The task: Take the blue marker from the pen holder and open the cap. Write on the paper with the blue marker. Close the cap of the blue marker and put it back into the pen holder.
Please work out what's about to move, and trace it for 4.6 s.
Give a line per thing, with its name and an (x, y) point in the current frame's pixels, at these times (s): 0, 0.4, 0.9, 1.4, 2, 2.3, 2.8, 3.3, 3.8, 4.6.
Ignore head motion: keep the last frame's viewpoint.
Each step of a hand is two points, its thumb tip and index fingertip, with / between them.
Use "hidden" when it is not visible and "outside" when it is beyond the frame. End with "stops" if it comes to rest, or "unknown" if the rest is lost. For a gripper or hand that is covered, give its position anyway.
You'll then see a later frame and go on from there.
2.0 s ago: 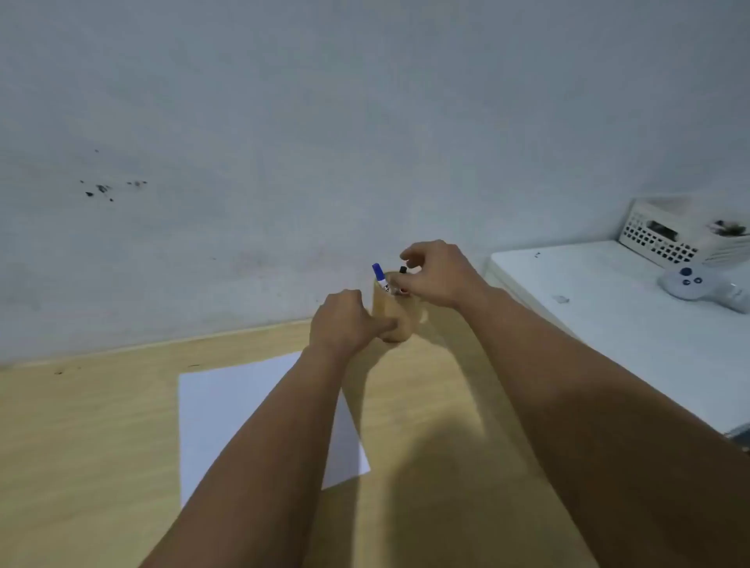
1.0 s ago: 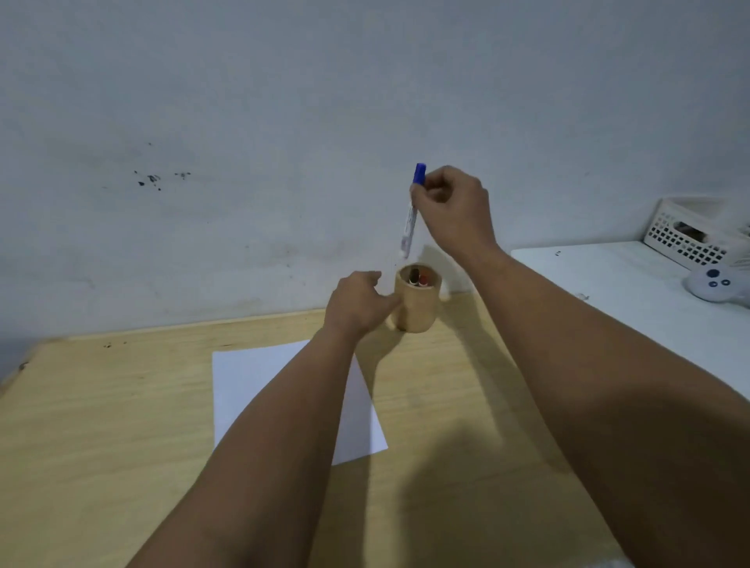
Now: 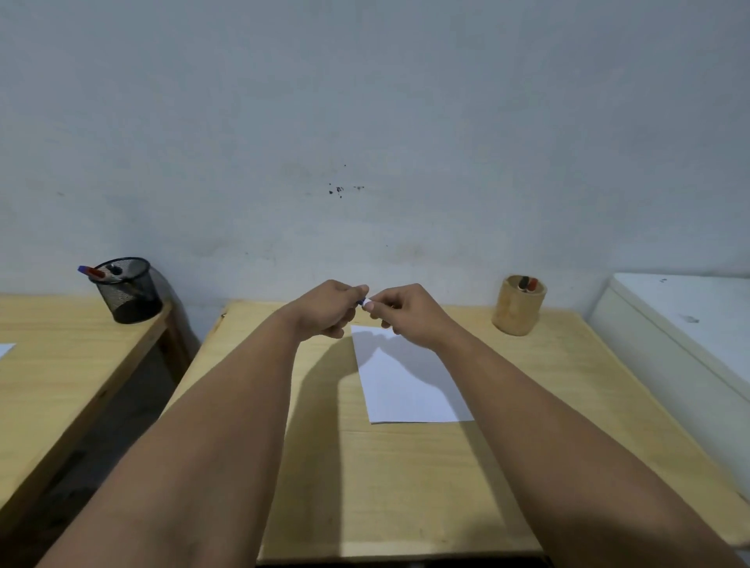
blue marker: (382, 310) (423, 318) (416, 309) (423, 280) (389, 313) (389, 317) (384, 317) (382, 316) (383, 316) (411, 305)
blue marker cap: (361, 301) (320, 299) (341, 338) (342, 342) (342, 342) (342, 342) (342, 342) (342, 342) (342, 342) hidden
left hand: (366, 289)/(359, 312) (333, 298)/(316, 317) (351, 340)/(324, 341) (391, 393)/(338, 337) (382, 412)/(343, 352) (378, 417)/(344, 353) (377, 420)/(343, 352) (378, 421)/(344, 353) (379, 421)/(344, 353) (340, 343)/(340, 342)
right hand: (368, 303)/(367, 313) (416, 306)/(414, 301) (417, 296)/(412, 287) (403, 284)/(399, 288) (364, 305)/(368, 319) (366, 312)/(369, 325) (365, 319)/(369, 330) (362, 321)/(364, 333) (364, 322)/(367, 333) (415, 293)/(395, 282)

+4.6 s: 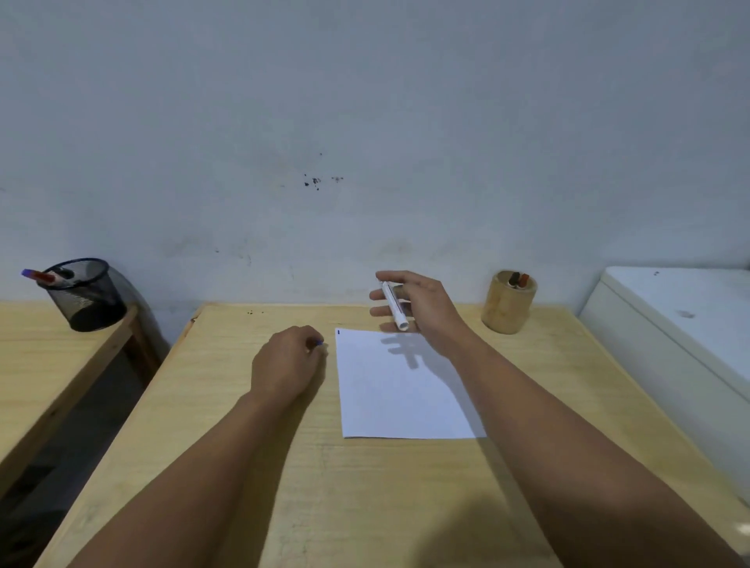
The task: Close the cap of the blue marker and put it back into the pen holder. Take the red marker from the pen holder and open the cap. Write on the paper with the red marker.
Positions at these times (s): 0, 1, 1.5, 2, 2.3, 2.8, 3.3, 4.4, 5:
blue marker: (394, 305) (490, 299) (535, 249) (504, 271) stops
blue marker cap: hidden (477, 285) (548, 217) (503, 260) stops
red marker: (521, 283) (521, 283) (521, 283) (521, 283) (530, 268) (545, 239) (443, 310) (436, 323) (423, 292)
red marker cap: (523, 280) (523, 280) (523, 280) (523, 280) (536, 254) (561, 204) (418, 284) hidden hidden
left hand: (318, 347)/(320, 345) (473, 269)/(475, 284) (511, 312)/(476, 273) (514, 318)/(512, 284) (512, 317)/(517, 283) (505, 283)/(481, 273) (423, 258)/(416, 293) (309, 292)/(294, 318) (330, 347)/(298, 359)
right hand: (398, 292)/(376, 280) (483, 304)/(480, 292) (536, 234)/(543, 229) (531, 270)/(523, 267) (519, 281)/(513, 276) (556, 211)/(550, 210) (423, 291)/(417, 288) (429, 309)/(429, 303) (392, 287)/(393, 286)

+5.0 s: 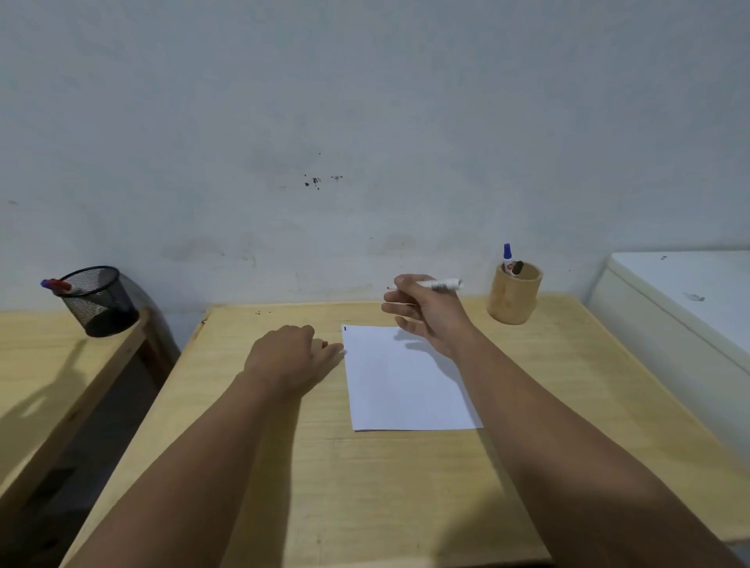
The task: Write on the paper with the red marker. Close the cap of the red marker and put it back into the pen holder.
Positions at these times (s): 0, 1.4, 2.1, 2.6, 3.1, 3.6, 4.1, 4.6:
red marker: (427, 286) (377, 314) (374, 314) (394, 283) (418, 321) (462, 311) (515, 284) (560, 237)
red marker cap: hidden (323, 346) (323, 346) (323, 346) (360, 304) (431, 281) (497, 266) (546, 224)
left hand: (337, 344)/(306, 356) (369, 413)/(318, 350) (368, 414)/(318, 352) (333, 350)/(316, 320) (359, 299)/(360, 304) (427, 271)/(428, 277) (497, 258)/(497, 265) (551, 216)/(544, 219)
right hand: (396, 282)/(397, 281) (357, 317)/(361, 330) (355, 322)/(361, 335) (361, 287)/(368, 290) (414, 318)/(414, 303) (455, 309)/(455, 301) (512, 292)/(510, 285) (556, 245)/(555, 231)

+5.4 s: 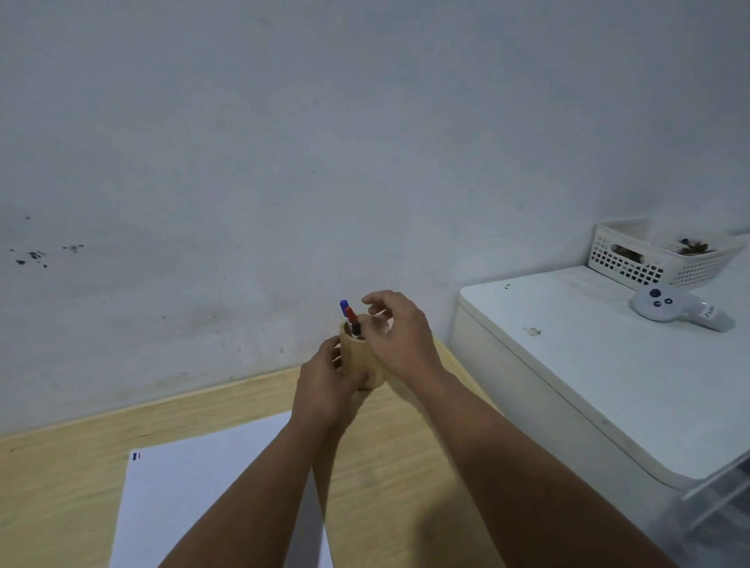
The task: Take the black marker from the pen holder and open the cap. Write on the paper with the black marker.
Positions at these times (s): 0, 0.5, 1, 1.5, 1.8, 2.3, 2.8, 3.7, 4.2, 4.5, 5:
black marker: (357, 331) (360, 305) (214, 370) (51, 460) (162, 435) (186, 425) (217, 380) (190, 423) (186, 424) (182, 424) (191, 395)
black marker cap: (356, 328) (368, 270) (176, 358) outside outside (73, 497) (41, 523) stops
left hand: (364, 372)/(349, 340) (352, 364)/(330, 325) (168, 338)/(157, 388) (17, 430)/outside outside (93, 488)/(75, 508) (69, 514)/(16, 536) outside/(69, 517) outside/(71, 517) outside/(70, 518) outside/(57, 511)
right hand: (359, 319)/(360, 306) (361, 281)/(360, 276) (183, 376)/(182, 371) (58, 456)/(64, 455) (149, 442)/(158, 448) (178, 401)/(151, 395) (182, 365)/(172, 390) (162, 433)/(165, 450) (158, 436)/(169, 453) (157, 436)/(162, 454) (144, 383)/(161, 406)

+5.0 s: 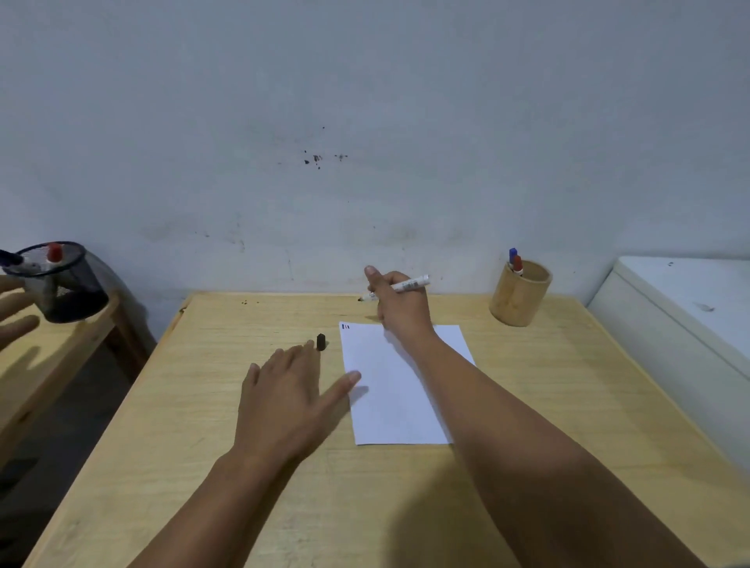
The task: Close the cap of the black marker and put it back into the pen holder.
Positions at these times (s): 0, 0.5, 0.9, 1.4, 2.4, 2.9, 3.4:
black marker: (397, 288) (410, 331) (411, 326) (458, 324) (565, 245) (565, 233) (536, 262)
black marker cap: (321, 342) (331, 329) (379, 302) (427, 302) (557, 217) (582, 196) (542, 245)
left hand: (358, 375)/(315, 342) (326, 326)/(327, 322) (374, 294)/(376, 295) (418, 290)/(424, 293) (533, 230)/(533, 207) (549, 304)/(502, 261) (532, 303)/(509, 274)
right hand: (368, 271)/(374, 292) (402, 319)/(401, 302) (410, 334)/(404, 329) (456, 329)/(451, 326) (562, 248)/(560, 245) (565, 221)/(573, 220) (537, 264)/(537, 261)

